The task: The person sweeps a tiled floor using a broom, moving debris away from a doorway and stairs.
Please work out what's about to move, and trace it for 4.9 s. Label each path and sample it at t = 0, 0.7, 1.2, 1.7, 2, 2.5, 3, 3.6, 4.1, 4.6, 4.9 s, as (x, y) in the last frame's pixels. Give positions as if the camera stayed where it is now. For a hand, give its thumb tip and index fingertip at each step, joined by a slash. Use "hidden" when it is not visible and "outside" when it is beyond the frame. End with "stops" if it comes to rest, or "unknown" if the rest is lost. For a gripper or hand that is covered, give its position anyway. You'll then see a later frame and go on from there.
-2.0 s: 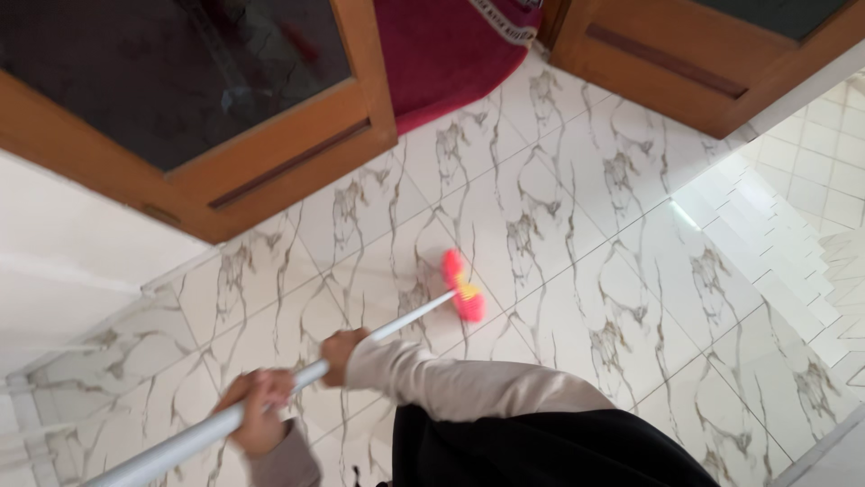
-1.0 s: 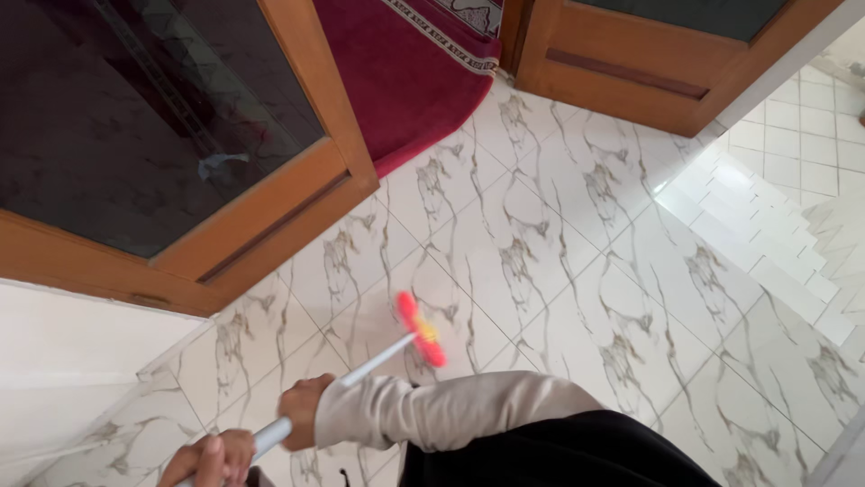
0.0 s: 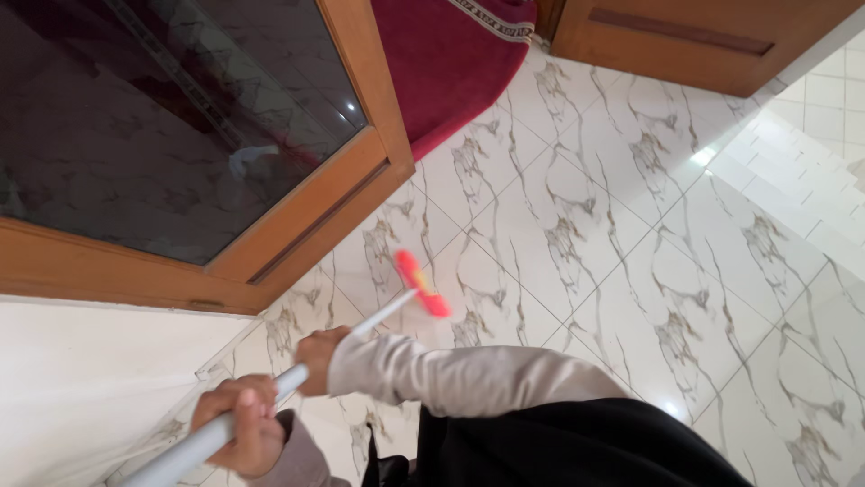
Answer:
red and yellow broom with grey handle: (289, 380) (337, 347) (275, 348) (249, 352) (253, 334) (290, 305) (263, 284) (297, 253) (266, 247) (232, 198) (170, 214)
left hand: (246, 393)/(246, 405) (290, 353)/(298, 366) (232, 356)/(237, 373) (175, 374)/(184, 402) (218, 334)/(210, 344) (234, 315)/(239, 325) (247, 269)/(242, 283) (263, 246)/(262, 256) (240, 234)/(241, 243) (184, 165)/(184, 187) (191, 164)/(188, 177)
right hand: (306, 383)/(313, 381) (354, 352)/(361, 338) (290, 356)/(297, 353) (275, 358)/(280, 353) (269, 347)/(272, 348) (316, 310)/(321, 310) (282, 303)/(285, 304) (317, 272)/(318, 272) (286, 266)/(288, 267) (249, 223)/(248, 219) (245, 237)/(248, 234)

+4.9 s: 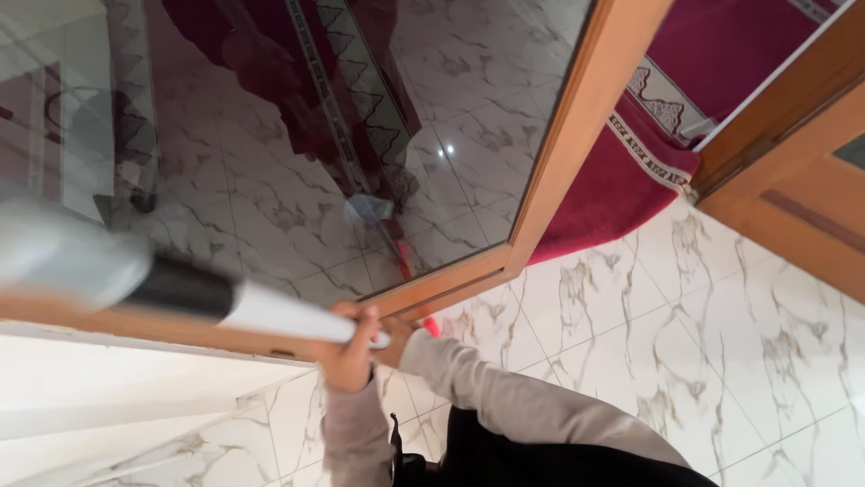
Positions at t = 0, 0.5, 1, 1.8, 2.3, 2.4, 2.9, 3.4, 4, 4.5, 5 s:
red and yellow broom with grey handle: (314, 322) (337, 302) (398, 283) (560, 242) (616, 220) (602, 217) (652, 206) (659, 226) (707, 224) (701, 206) (670, 178)
left hand: (369, 309)/(363, 326) (390, 280)/(379, 304) (448, 279)/(444, 284) (637, 269)/(616, 278) (717, 232)/(679, 245) (705, 235)/(670, 247) (789, 222)/(751, 237) (754, 255)/(723, 258) (791, 259)/(760, 261) (812, 229)/(780, 238) (748, 207)/(726, 210)
right hand: (362, 342)/(364, 336) (406, 323)/(410, 319) (445, 314)/(454, 309) (565, 292)/(580, 292) (594, 246)/(595, 245) (599, 258)/(606, 257) (638, 255)/(639, 260) (656, 286)/(655, 290) (668, 267)/(668, 266) (680, 251)/(681, 249) (665, 255)/(668, 258)

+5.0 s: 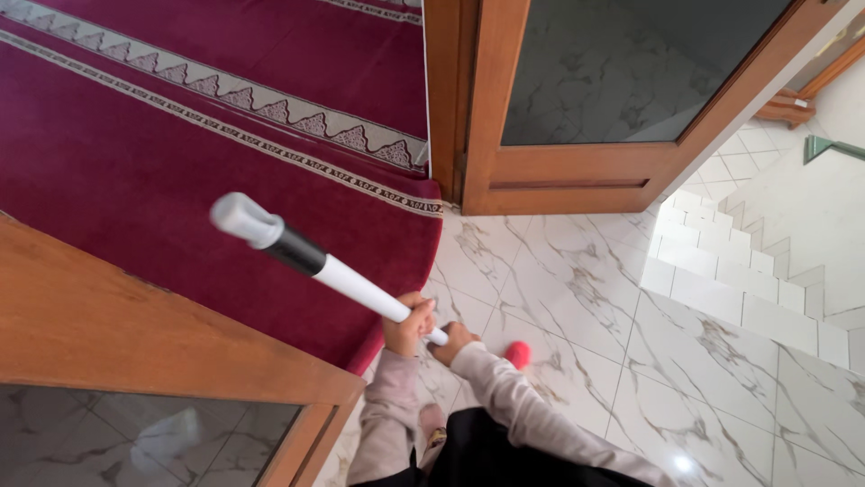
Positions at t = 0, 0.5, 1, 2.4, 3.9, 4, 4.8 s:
red and yellow broom with grey handle: (376, 298) (390, 242) (380, 244) (422, 199) (492, 138) (498, 134) (563, 110)
left hand: (433, 305)/(419, 321) (422, 238)/(399, 259) (419, 246)/(404, 261) (474, 168)/(459, 182) (543, 126)/(536, 131) (552, 116)/(540, 123) (610, 109)/(595, 111)
right hand: (430, 347)/(437, 342) (398, 293)/(405, 281) (412, 295)/(426, 295) (454, 234)/(457, 237) (520, 189)/(523, 193) (524, 187)/(525, 190) (573, 166)/(574, 172)

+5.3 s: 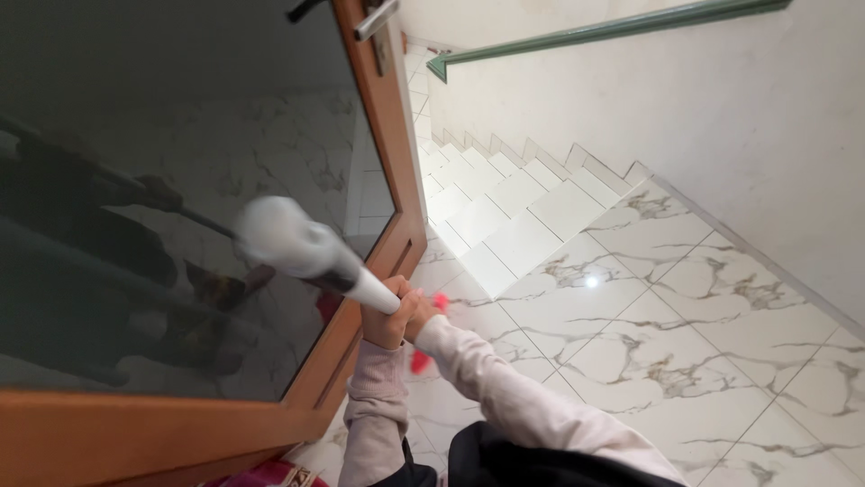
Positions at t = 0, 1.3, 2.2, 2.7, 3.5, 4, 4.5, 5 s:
red and yellow broom with grey handle: (374, 292) (664, 142) (681, 128) (703, 107) (694, 61) (668, 49) (608, 66) (586, 89)
wooden door with glass panel: (189, 223) (189, 223) (333, 159) (385, 133) (494, 180) (516, 269) (533, 379) (563, 460)
left hand: (417, 291)/(407, 305) (665, 160)/(649, 168) (362, 60)/(341, 33) (402, 76)/(390, 77) (526, 214)/(532, 231) (579, 308)/(586, 337) (724, 443)/outside outside
right hand: (386, 306)/(386, 293) (569, 194)/(563, 189) (627, 138)/(643, 152) (661, 117)/(679, 127) (660, 77)/(681, 83) (635, 70)/(657, 75) (584, 89)/(605, 90) (567, 115)/(585, 117)

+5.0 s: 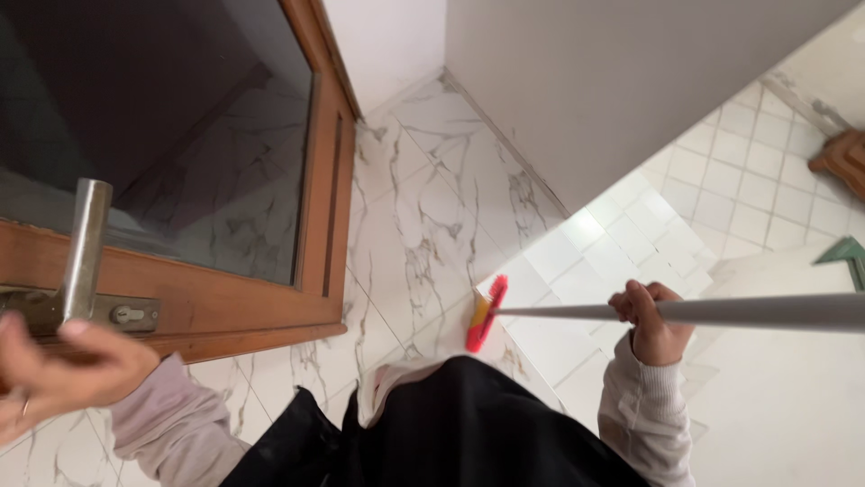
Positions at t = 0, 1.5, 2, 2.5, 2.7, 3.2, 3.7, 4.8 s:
red and yellow broom with grey handle: (679, 311) (398, 194) (376, 173) (373, 167) (344, 154) (167, 198) (218, 98) outside
wooden door with glass panel: (169, 162) hidden hidden (21, 42) (159, 71) stops
right hand: (633, 283)/(630, 310) (440, 137)/(427, 177) (366, 142)/(363, 170) (346, 147)/(350, 168) (304, 162)/(310, 162) (254, 227)/(256, 213) (264, 139)/(265, 122) (353, 60)/(359, 47)

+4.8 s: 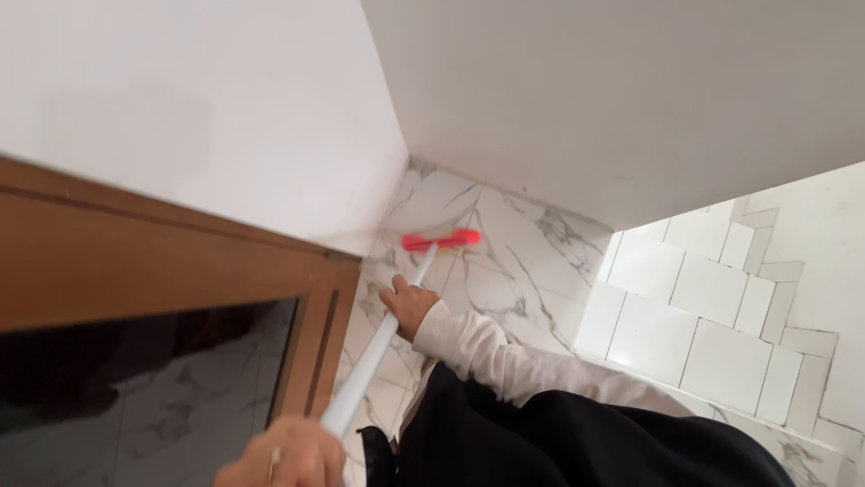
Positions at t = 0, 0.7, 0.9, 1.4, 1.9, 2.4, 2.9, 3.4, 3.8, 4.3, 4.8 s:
red and yellow broom with grey handle: (372, 356) (333, 286) (328, 292) (380, 268) (453, 277) (444, 312) (437, 329) (408, 337) (368, 443) outside outside
left hand: (328, 475)/(299, 467) (282, 366)/(258, 363) (277, 336)/(254, 353) (376, 300)/(361, 305) (455, 303)/(432, 313) (543, 330)/(515, 327) (527, 344)/(507, 347) (409, 426)/(401, 425) outside outside outside
right hand: (392, 311)/(390, 296) (374, 246)/(369, 232) (370, 261)/(365, 243) (409, 248)/(399, 227) (464, 273)/(461, 255) (502, 295)/(503, 283) (505, 294)/(505, 278) (420, 292)/(421, 281) (377, 396)/(369, 386) (382, 450)/(383, 437) outside

